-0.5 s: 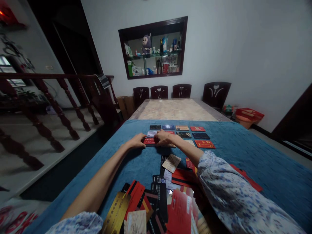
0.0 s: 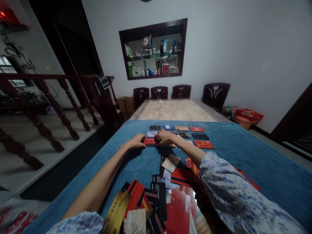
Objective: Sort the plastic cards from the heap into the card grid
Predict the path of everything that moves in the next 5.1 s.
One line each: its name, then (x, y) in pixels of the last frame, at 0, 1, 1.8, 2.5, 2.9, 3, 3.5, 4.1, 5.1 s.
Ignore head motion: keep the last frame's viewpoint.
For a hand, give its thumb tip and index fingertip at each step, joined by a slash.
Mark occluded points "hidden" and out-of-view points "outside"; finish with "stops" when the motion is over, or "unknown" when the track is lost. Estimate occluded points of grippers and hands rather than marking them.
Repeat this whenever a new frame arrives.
beige card with dark print: (171, 162) (171, 162) (171, 162) (170, 164) (169, 164) (168, 164) (168, 159) (166, 159) (164, 157)
left hand: (144, 147)/(148, 140) (146, 147)/(148, 143) (157, 158)/(159, 155) (171, 170)/(169, 168) (171, 174)/(167, 170) (170, 173)/(167, 169) (163, 162)/(164, 165) (157, 160)/(162, 160) (155, 159)/(159, 156)
right hand: (157, 146)/(157, 142) (165, 144)/(165, 146) (177, 155)/(176, 156) (182, 162)/(168, 158) (178, 160)/(168, 160) (176, 161)/(169, 161) (174, 156)/(171, 157) (174, 154)/(170, 153) (174, 158)/(168, 151)

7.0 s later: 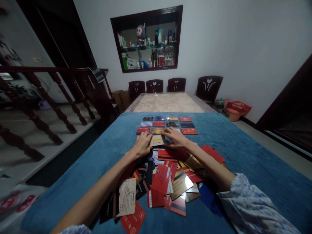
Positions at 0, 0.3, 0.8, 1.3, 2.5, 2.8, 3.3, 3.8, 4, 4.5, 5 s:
beige card with dark print: (157, 140) (161, 137) (170, 133) (173, 130) stops
left hand: (151, 147)/(154, 139) (154, 144)/(158, 136) (163, 137)/(166, 133) (167, 133)/(168, 132) (166, 134)/(168, 133) (168, 132)/(169, 131) (166, 138)/(171, 132) (164, 144)/(168, 139) (162, 146)/(166, 143) (159, 155)/(163, 152) (161, 160)/(163, 156)
right hand: (165, 143)/(160, 135) (169, 142)/(165, 135) (177, 137)/(176, 134) (180, 135)/(178, 131) (181, 134)/(179, 133) (181, 133)/(179, 131) (184, 136)/(179, 129) (184, 141)/(179, 137) (180, 145)/(176, 142) (177, 157)/(171, 151) (177, 160)/(174, 156)

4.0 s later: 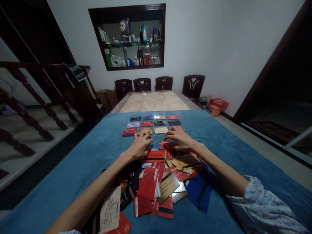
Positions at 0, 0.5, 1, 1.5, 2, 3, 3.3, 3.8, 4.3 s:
red card with black stripe: (156, 155) (155, 155) (154, 155) (155, 155) (154, 154) (151, 148) (150, 147) (151, 145) (151, 144)
left hand: (149, 148)/(153, 144) (146, 157)/(150, 154) (148, 163)/(151, 158) (148, 162)/(150, 159) (147, 156)/(150, 155) (143, 149)/(147, 149) (143, 149)/(148, 141) (143, 149)/(149, 141) (144, 149)/(148, 138)
right hand: (167, 145)/(164, 142) (164, 158)/(159, 152) (165, 161)/(162, 157) (164, 159)/(160, 156) (162, 154)/(159, 154) (160, 145)/(157, 145) (161, 146)/(155, 141) (160, 147)/(154, 140) (160, 145)/(155, 137)

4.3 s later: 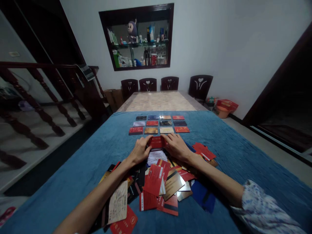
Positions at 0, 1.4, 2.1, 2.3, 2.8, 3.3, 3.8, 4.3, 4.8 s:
red card with black stripe: (156, 142) (152, 128) (152, 123) stops
left hand: (149, 147)/(153, 136) (146, 134)/(149, 129) (146, 127)/(149, 125) (147, 126)/(149, 124) (147, 126)/(149, 125) (147, 127)/(147, 126) (146, 127)/(147, 126) (146, 127)/(148, 126) (146, 124)/(148, 123)
right hand: (165, 144)/(160, 136) (158, 134)/(157, 128) (158, 127)/(158, 124) (158, 126)/(158, 124) (158, 126)/(158, 124) (157, 127)/(157, 124) (158, 127)/(157, 124) (157, 126)/(157, 122) (160, 125)/(159, 123)

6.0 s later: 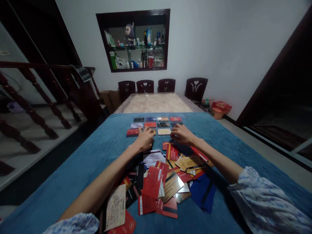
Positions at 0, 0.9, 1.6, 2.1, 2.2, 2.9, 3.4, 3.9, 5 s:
red card with gold stripe: (172, 153) (172, 153) (170, 149) (167, 147) (167, 147) (167, 144) (166, 142) (166, 141) (165, 140)
left hand: (152, 140)/(156, 137) (164, 153)/(175, 151) (163, 151)/(169, 147) (161, 148)/(164, 148) (161, 148)/(164, 147) (159, 146)/(163, 148) (157, 143)/(160, 146) (155, 142)/(162, 142) (156, 141)/(160, 138)
right hand: (172, 137)/(172, 139) (175, 144)/(174, 144) (167, 155)/(172, 148) (171, 153)/(172, 150) (173, 152)/(172, 150) (173, 146)/(169, 146) (172, 141)/(171, 142) (173, 139)/(170, 138) (172, 143)/(167, 135)

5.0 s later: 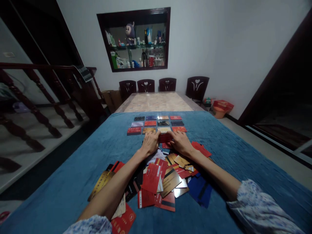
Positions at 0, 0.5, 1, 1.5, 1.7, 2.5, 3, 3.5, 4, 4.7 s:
red card with gold stripe: (164, 138) (163, 137) (164, 137) (164, 139) (163, 138) (156, 132) (152, 127) (151, 125) stops
left hand: (156, 139)/(160, 136) (157, 141)/(160, 135) (159, 142)/(160, 135) (158, 144)/(160, 137) (157, 143)/(159, 138) (150, 136)/(152, 133) (147, 131)/(149, 129) (146, 128)/(148, 126) stops
right hand: (171, 141)/(166, 133) (171, 140)/(167, 131) (170, 141)/(168, 132) (170, 144)/(168, 135) (169, 143)/(167, 136) (162, 137)/(162, 133) (158, 131)/(158, 128) (156, 128)/(157, 125) stops

